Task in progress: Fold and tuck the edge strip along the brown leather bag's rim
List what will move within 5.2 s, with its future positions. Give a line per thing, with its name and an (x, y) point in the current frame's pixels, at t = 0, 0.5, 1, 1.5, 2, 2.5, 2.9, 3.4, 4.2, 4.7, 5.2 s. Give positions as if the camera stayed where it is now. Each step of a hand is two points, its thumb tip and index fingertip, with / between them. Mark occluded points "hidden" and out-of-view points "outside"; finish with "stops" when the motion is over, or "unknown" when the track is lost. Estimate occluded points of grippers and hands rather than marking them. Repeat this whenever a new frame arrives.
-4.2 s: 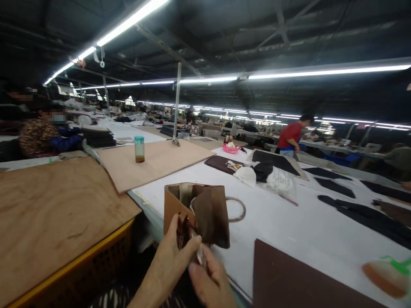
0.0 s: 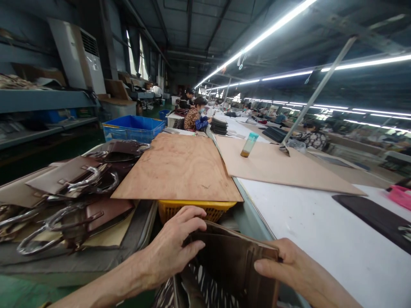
brown leather handbag: (225, 267) (212, 274) (220, 281) (217, 287) (210, 289) (210, 293) (211, 293) (212, 293) (205, 282) (203, 291) (199, 298)
left hand: (199, 242)/(207, 237) (194, 240)/(192, 251) (195, 258)/(199, 262) (200, 253)/(198, 269) (198, 256)/(194, 269) (203, 255)/(201, 268) (200, 282)/(192, 288) (204, 263)/(204, 279) outside (193, 271)/(190, 286) (197, 272)/(194, 274)
right hand: (253, 265)/(258, 280) (241, 268)/(239, 276) (245, 272)/(252, 283) (243, 273)/(245, 286) (239, 279)/(232, 287) (238, 276)/(232, 288) (236, 277)/(232, 288) (236, 275)/(232, 286) (231, 278)/(224, 285) (229, 278)/(227, 259) (224, 281)/(220, 269)

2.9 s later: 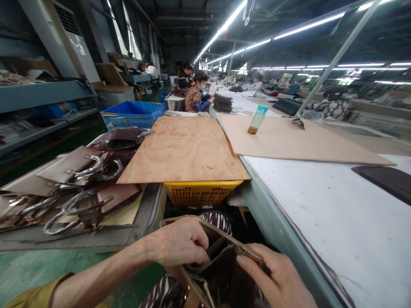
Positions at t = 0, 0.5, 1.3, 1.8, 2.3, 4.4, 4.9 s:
brown leather handbag: (215, 272) (217, 271) (209, 261) (208, 269) (204, 275) (205, 252) (205, 251)
left hand: (203, 263)/(194, 269) (208, 243)/(208, 258) (211, 300)/outside (197, 251)/(194, 264) (201, 251)/(199, 252) (190, 210)/(191, 214) (193, 209)/(193, 212)
right hand: (242, 256)/(238, 266) (242, 255)/(238, 264) (237, 258)/(230, 263) (235, 256)/(232, 238) (230, 260)/(225, 248) unknown

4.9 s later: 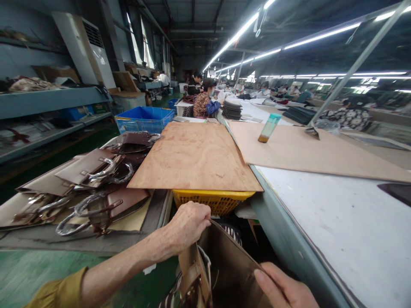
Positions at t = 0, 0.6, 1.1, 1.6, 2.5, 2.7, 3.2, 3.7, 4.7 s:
brown leather handbag: (220, 272) (232, 276) (241, 285) (248, 294) (240, 289) (239, 291) (235, 290) (230, 287) (238, 284)
left hand: (206, 222)/(206, 226) (212, 223)/(217, 231) (215, 231)/(220, 241) (227, 246)/(234, 256) (222, 244)/(231, 258) (223, 248)/(233, 263) (223, 250)/(233, 265) (223, 248)/(232, 263) (228, 242)/(226, 254)

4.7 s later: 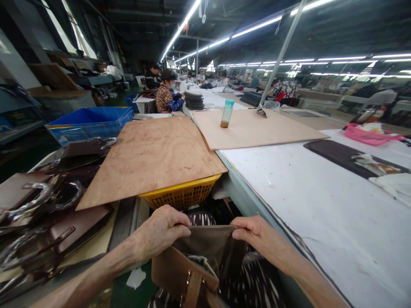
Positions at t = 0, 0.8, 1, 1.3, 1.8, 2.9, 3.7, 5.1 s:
brown leather handbag: (199, 265) (201, 272) (201, 276) (200, 277) (185, 289) (224, 241) (200, 275) (180, 288)
left hand: (187, 231)/(187, 243) (192, 241)/(192, 253) (192, 244)/(190, 257) (198, 247)/(194, 256) (173, 271)/(196, 229) (210, 273)/(195, 217) (154, 287)/(176, 261) (158, 263)/(174, 256)
right hand: (233, 229)/(236, 245) (229, 237)/(244, 253) (229, 240)/(247, 253) (226, 249)/(237, 262) (188, 249)/(181, 240) (222, 193)/(231, 206) (232, 229)/(232, 235) (194, 258)/(196, 264)

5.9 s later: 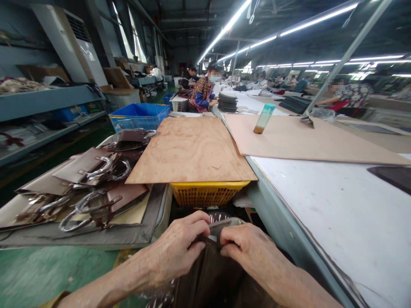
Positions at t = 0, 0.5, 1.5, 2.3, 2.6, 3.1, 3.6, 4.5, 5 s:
brown leather handbag: (215, 274) (213, 274) (219, 268) (221, 272) (221, 273) (222, 273) (230, 273) (241, 279) (239, 279)
left hand: (196, 245)/(208, 246) (198, 243)/(202, 242) (201, 237)/(206, 239) (201, 237)/(210, 230) (200, 242)/(210, 230) (206, 244)/(214, 234) (215, 244)/(223, 251) (218, 256)/(226, 265) (215, 255)/(223, 263)
right hand: (225, 250)/(226, 257) (226, 247)/(226, 256) (231, 230)/(220, 229) (231, 230)/(220, 232) (229, 229)/(220, 233) (229, 229)/(221, 235) (249, 252)/(240, 204) (249, 242)/(247, 241) (248, 233)/(244, 240)

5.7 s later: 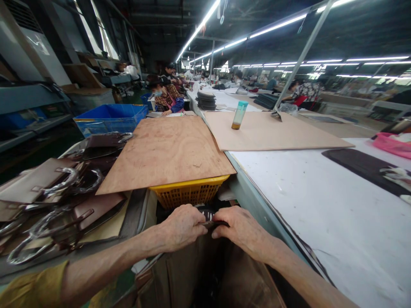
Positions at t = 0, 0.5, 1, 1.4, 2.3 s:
right hand: (215, 230)/(209, 230) (215, 226)/(210, 235) (213, 225)/(213, 235) (213, 225)/(218, 238) (213, 226)/(213, 237)

